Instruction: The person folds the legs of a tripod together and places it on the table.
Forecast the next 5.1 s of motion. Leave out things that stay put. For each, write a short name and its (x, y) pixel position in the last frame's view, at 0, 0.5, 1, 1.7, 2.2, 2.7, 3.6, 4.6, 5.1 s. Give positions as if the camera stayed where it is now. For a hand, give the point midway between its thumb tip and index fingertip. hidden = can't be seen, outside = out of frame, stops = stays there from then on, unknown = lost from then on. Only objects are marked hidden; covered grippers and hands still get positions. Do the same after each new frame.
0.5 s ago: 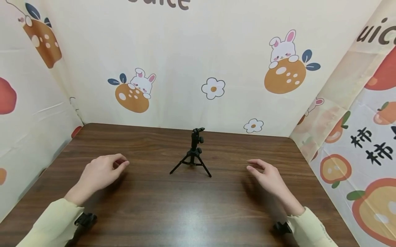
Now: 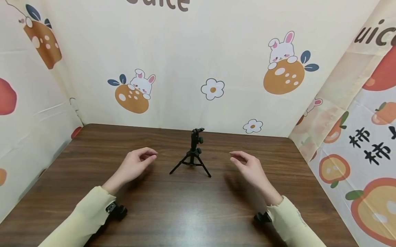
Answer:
left hand: (156, 156) (178, 159) (184, 162) (186, 162) (186, 163) (186, 161) (187, 162) (189, 161) (190, 160)
right hand: (230, 157) (212, 145) (203, 133) (191, 132) (191, 132) (191, 133) (192, 136) (201, 135) (209, 147)

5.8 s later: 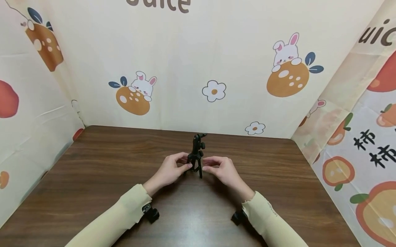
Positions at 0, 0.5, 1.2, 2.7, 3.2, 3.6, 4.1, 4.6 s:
right hand: (202, 166) (198, 173) (196, 174) (196, 169) (195, 168) (200, 171) (198, 173) (197, 175)

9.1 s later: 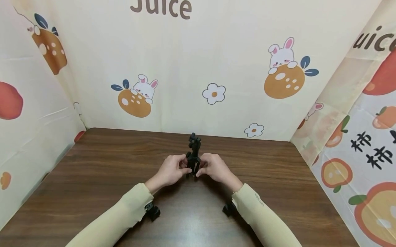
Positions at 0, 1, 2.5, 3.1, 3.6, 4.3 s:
black mini tripod: (194, 156) (194, 156) (198, 156) (196, 157) (196, 160) (196, 165)
left hand: (190, 170) (189, 172) (182, 171) (176, 161) (176, 160) (178, 163)
right hand: (196, 173) (203, 154) (214, 143) (221, 150) (218, 159) (217, 165)

